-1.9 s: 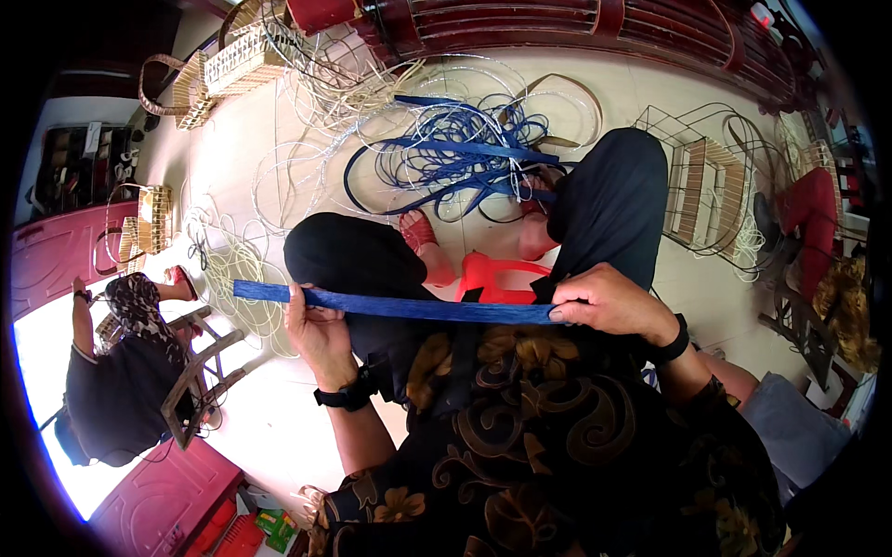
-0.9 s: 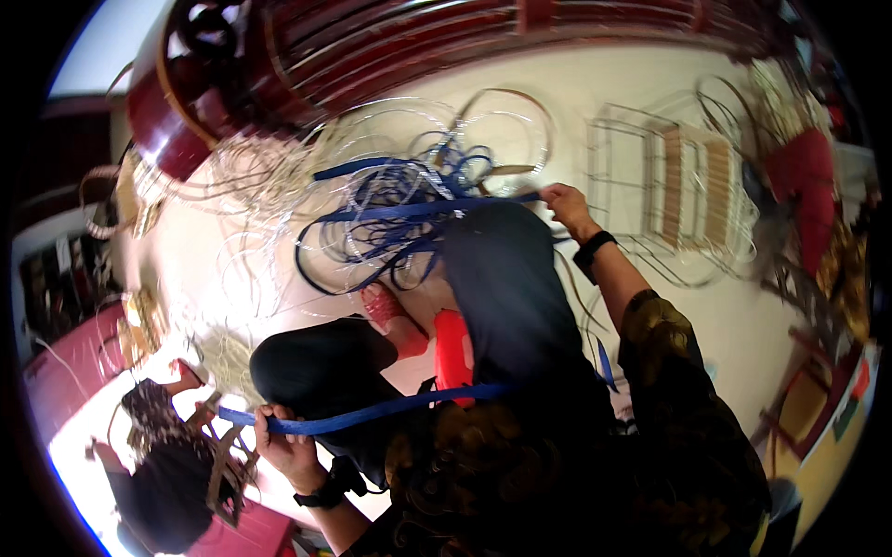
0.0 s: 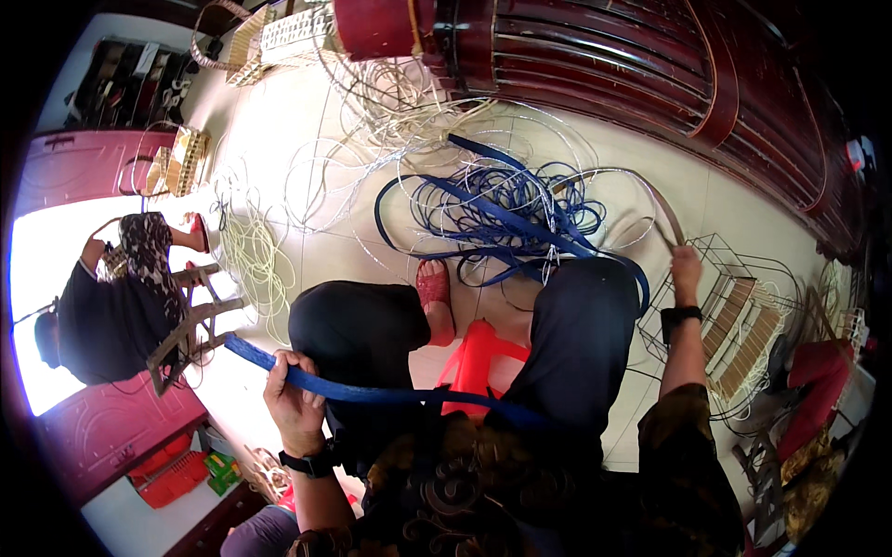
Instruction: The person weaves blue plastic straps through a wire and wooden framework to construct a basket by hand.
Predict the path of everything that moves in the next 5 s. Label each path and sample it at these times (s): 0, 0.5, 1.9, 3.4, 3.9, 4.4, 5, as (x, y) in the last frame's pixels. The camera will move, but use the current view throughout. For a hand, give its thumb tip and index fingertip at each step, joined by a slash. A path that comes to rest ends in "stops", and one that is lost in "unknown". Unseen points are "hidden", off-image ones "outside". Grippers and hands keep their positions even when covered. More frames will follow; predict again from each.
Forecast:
short blue plastic strap: (383, 395) (399, 385) (288, 453) (408, 382) (419, 381) (427, 401) (432, 399)
brown strap: (644, 184) (829, 136) hidden (617, 234) stops
partly woven basket with wire handle: (742, 338) (742, 338) (742, 338) (742, 338) (742, 338) (736, 344) (758, 395)
left hand: (278, 361)/(294, 365) (280, 366)/(298, 362) (218, 450)/(232, 438) (206, 368)/(216, 363) (210, 364)/(220, 359) (220, 379)/(232, 374) (218, 368)/(231, 368)
right hand: (675, 246)/(674, 252) (832, 257)/(825, 247) (349, 454)/(372, 447) (755, 421)/(759, 414) (765, 402)/(772, 410) (772, 391)/(761, 397) (784, 451)/(769, 458)

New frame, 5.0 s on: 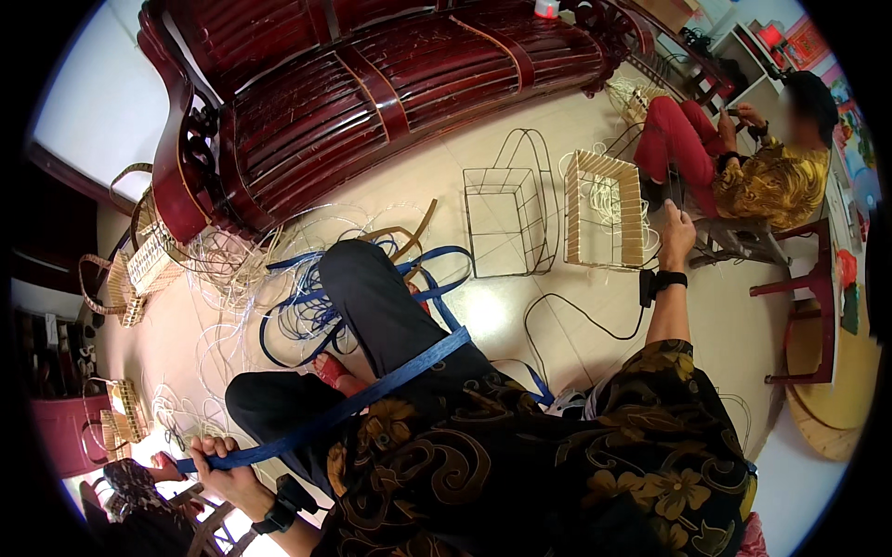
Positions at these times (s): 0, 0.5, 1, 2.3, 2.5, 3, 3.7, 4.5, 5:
short blue plastic strap: (341, 409) (333, 415) (330, 418) (327, 437) (329, 433) (336, 422) (325, 434) (309, 460) (351, 435)
partly woven basket with wire handle: (604, 210) (614, 161) (607, 120) (372, 109) (512, 73) (614, 182) (539, 29) (243, 268) (509, 148)
left hand: (189, 448)/(197, 442) (191, 450)/(196, 442) (192, 453)/(198, 444) (204, 484)/(207, 475) (202, 478)/(206, 469) (195, 466)/(202, 455) (200, 461)/(203, 450) (189, 457)/(193, 439) (258, 379)/(273, 369)
right hand: (671, 202)/(670, 222) (728, 194)/(722, 202) (746, 185)/(740, 200) (694, 86)/(686, 109) (739, 115)/(732, 123) (701, 180)/(696, 210) (765, 160)/(751, 180) (513, 114)/(520, 131) (750, 193)/(741, 179)

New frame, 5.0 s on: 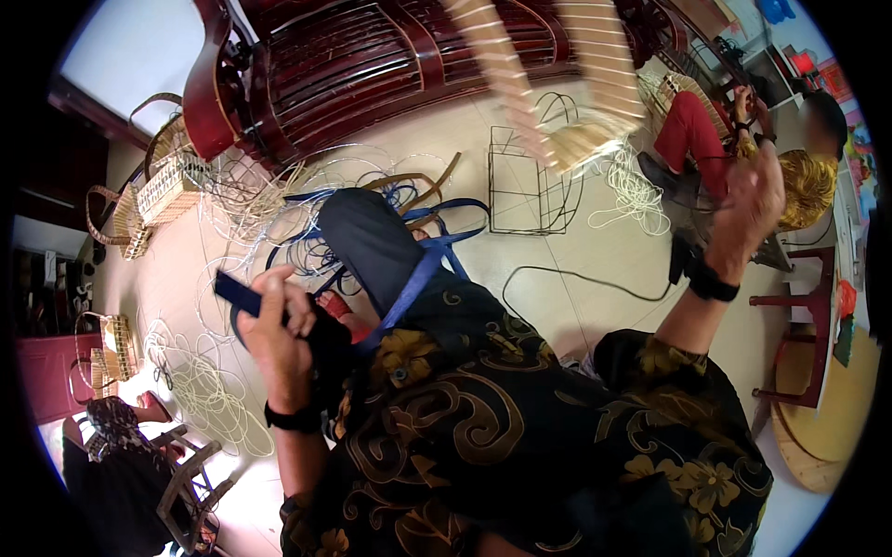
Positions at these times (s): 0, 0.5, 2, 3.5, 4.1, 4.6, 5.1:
short blue plastic strap: (360, 348) (358, 350) (328, 415) (283, 401) (347, 359) (340, 361) (340, 366)
partly woven basket with wire handle: (557, 70) (609, 167) hidden hidden (576, 179) stops
bare wire basket frame: (530, 180) (530, 180) (66, 143) (229, 108) (521, 98) (522, 145) (526, 158)
left hand: (270, 276)/(287, 269) (234, 319)/(251, 309) (218, 432)/(225, 418) (186, 415)/(190, 396) (226, 355)/(233, 346) (224, 356)/(234, 347) (222, 365)/(231, 353)
right hand: (763, 152)/(755, 140) (651, 157)/(655, 177) outside outside/(447, 29) (595, 112)/(599, 129) (580, 142)/(584, 153) (568, 142)/(570, 148)

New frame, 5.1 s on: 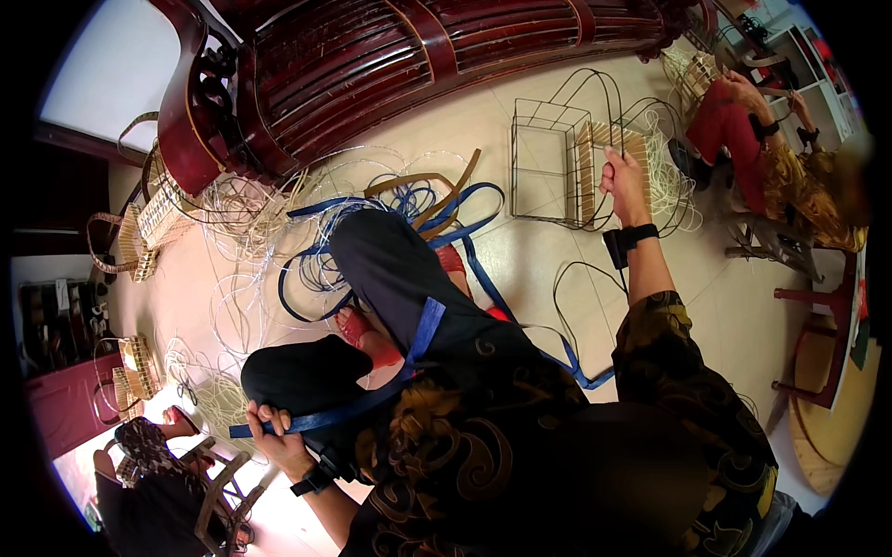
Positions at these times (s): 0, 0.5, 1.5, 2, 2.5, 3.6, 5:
partly woven basket with wire handle: (608, 175) (608, 175) (608, 175) (608, 175) (608, 175) (609, 179) (609, 197)
right hand: (606, 150)/(608, 157) (602, 140)/(603, 150) (601, 143)/(603, 152) (603, 143)/(608, 152) (600, 141)/(606, 148) (670, 189)/(680, 195) (690, 217)/(694, 225)

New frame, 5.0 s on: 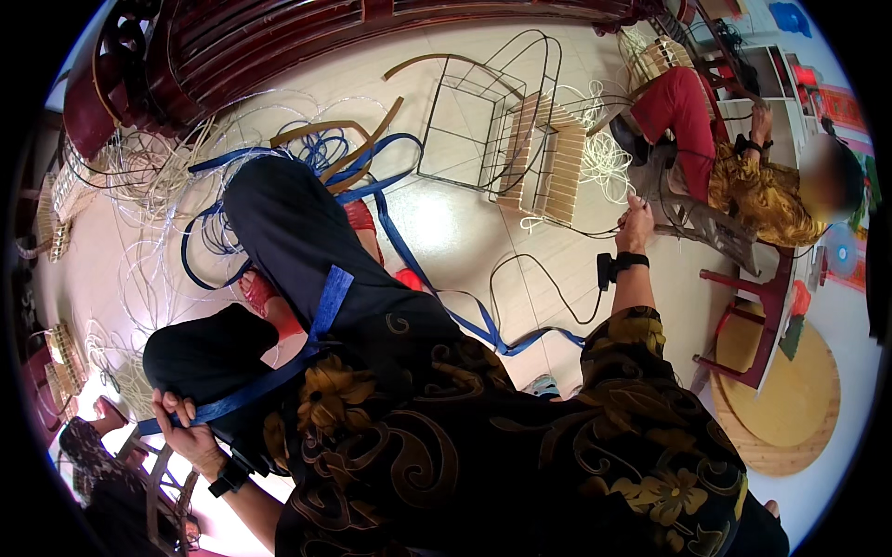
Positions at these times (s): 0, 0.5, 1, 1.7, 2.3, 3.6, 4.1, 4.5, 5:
short blue plastic strap: (272, 382) (269, 380) (267, 381) (273, 379) (272, 377) (293, 360) (292, 350) (306, 357) (232, 402)
partly woven basket with wire handle: (541, 159) (538, 151) (537, 152) (537, 151) (537, 149) (557, 178) (541, 165) (537, 158) (537, 158)
left hand: (154, 404)/(159, 388) (154, 402)/(159, 387) (155, 406)/(159, 389) (157, 410)/(159, 393) (155, 407)/(159, 391) (166, 393)/(168, 383) (183, 385)/(166, 372) (138, 404)/(149, 395) (149, 374)/(171, 356)
right hand: (631, 191)/(634, 200) (611, 168)/(609, 176) (610, 169)/(608, 173) (609, 170)/(611, 178) (609, 170)/(610, 180) (623, 186)/(623, 193) (589, 180)/(592, 185) (598, 182)/(624, 179) (256, 404)/(210, 347)

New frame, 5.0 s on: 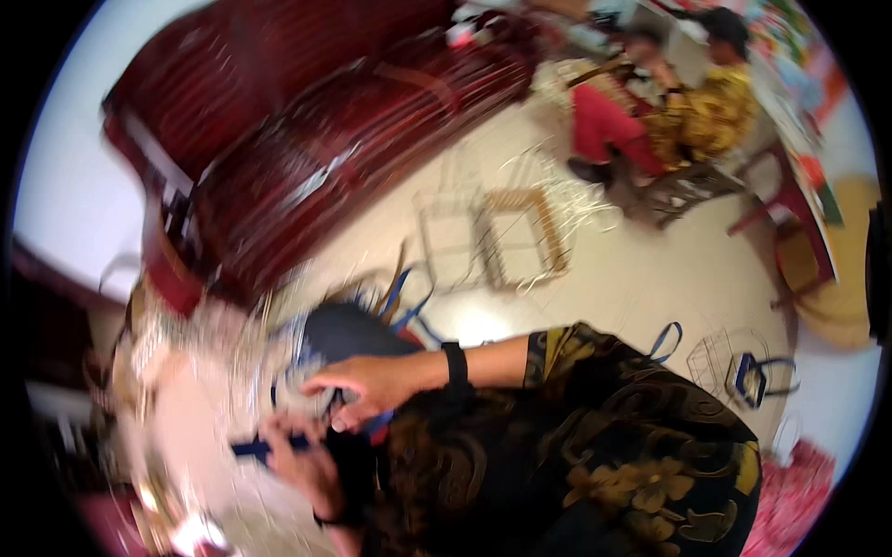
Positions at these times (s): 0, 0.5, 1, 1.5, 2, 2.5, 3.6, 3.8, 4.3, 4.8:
short blue plastic strap: (328, 439) (310, 458) (316, 436) (328, 420) (373, 412) (371, 416) (382, 413) (371, 425) (282, 436) (191, 480)
partly woven basket with wire handle: (523, 238) (523, 238) (523, 238) (523, 238) (523, 238) (523, 238) (588, 176) (558, 103) (290, 258) (331, 370)
left hand: (265, 421)/(282, 410) (248, 498)/(258, 471) (232, 488)/(234, 478) (227, 469)/(235, 462) (222, 465)/(231, 458) (222, 464)/(234, 460) (230, 446)/(239, 438) (224, 467)/(230, 453) (168, 487)/(172, 465) outside/(182, 534)
right hand: (342, 423)/(310, 389) (360, 412)/(364, 405) (408, 353)/(423, 349) (427, 349)/(446, 348) (486, 300)/(492, 307) (580, 218)/(587, 221) (657, 193)/(667, 212) (677, 182)/(689, 200) (387, 262)/(410, 263) (348, 352)/(364, 349)

